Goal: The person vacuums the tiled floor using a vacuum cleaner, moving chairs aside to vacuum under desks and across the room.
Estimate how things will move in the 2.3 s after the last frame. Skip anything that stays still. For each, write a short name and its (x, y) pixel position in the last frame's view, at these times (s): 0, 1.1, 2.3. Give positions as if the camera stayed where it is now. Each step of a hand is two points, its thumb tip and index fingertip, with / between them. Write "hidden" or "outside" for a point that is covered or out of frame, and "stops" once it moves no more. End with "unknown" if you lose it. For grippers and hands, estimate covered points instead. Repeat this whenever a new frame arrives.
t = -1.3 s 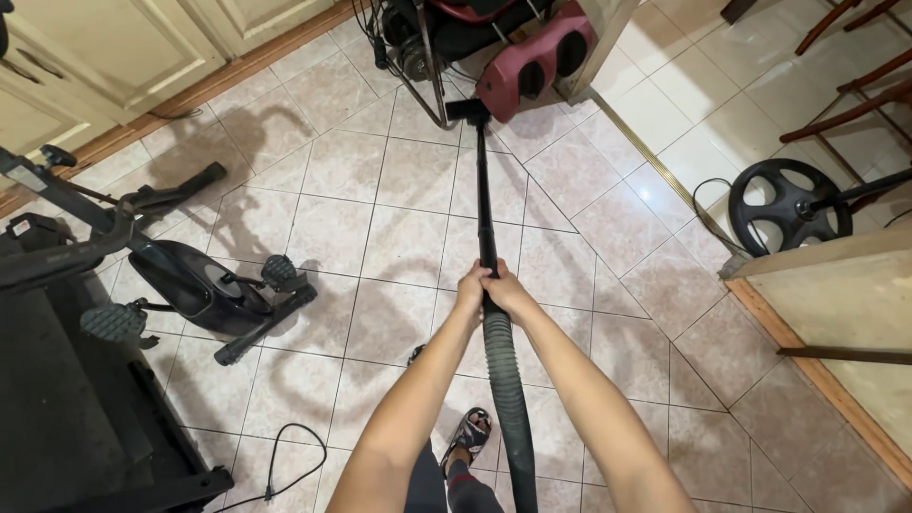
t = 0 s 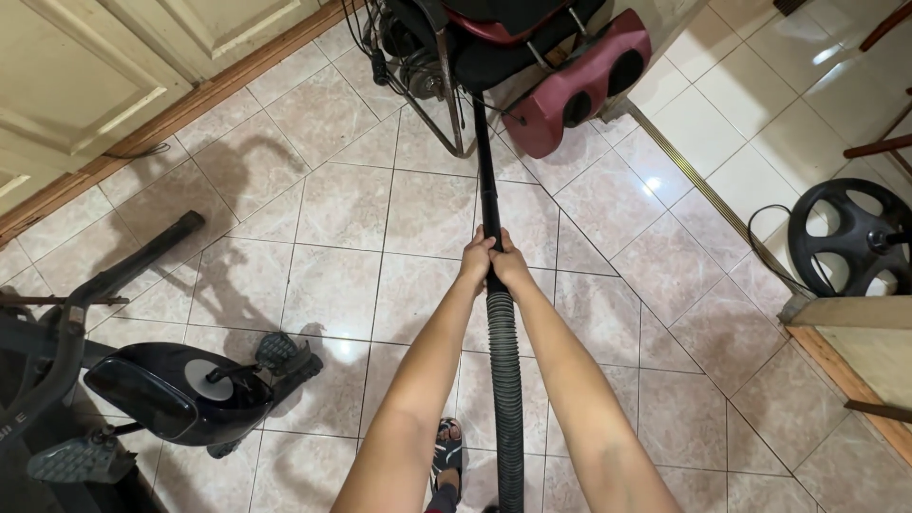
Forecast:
black vacuum wand with ribbed hose: (490, 211) (507, 323) (489, 381)
left hand: (493, 240)/(484, 225) (518, 364)/(508, 344) (491, 422)/(483, 395)
right hand: (491, 251)/(504, 227) (517, 384)/(527, 353) (487, 448)/(491, 423)

